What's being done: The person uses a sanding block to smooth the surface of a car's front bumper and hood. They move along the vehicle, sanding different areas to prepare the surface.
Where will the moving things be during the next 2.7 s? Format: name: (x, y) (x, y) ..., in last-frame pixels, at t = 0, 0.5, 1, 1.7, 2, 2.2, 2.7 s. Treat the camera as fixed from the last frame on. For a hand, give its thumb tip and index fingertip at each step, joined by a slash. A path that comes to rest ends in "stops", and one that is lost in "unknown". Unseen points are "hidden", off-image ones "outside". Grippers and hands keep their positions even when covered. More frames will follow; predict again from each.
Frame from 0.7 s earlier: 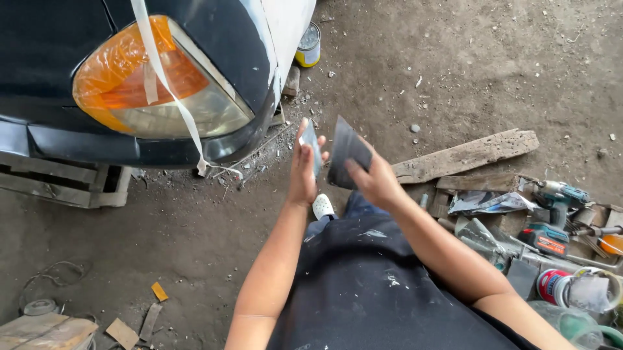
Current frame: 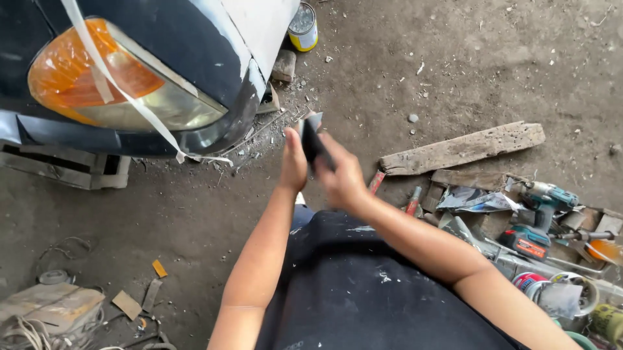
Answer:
small metal putty scraper blade: (311, 124) (310, 152) (327, 153) (362, 163) (357, 163) (328, 136) (354, 152)
wide metal putty scraper blade: (315, 147) (343, 112) (359, 146) (373, 139) (398, 106) (378, 166) (360, 186)
left hand: (285, 130)/(310, 115) (304, 139)/(310, 132) (320, 144)/(318, 134) (361, 149)/(355, 127) (353, 171)/(362, 146) (337, 149)/(344, 130) (337, 151)/(343, 149)
right hand: (318, 166)/(315, 141) (340, 133)/(340, 127) (355, 162)/(354, 151) (371, 153)/(369, 144) (406, 118)/(420, 93) (391, 155)/(390, 127) (365, 164)/(361, 157)

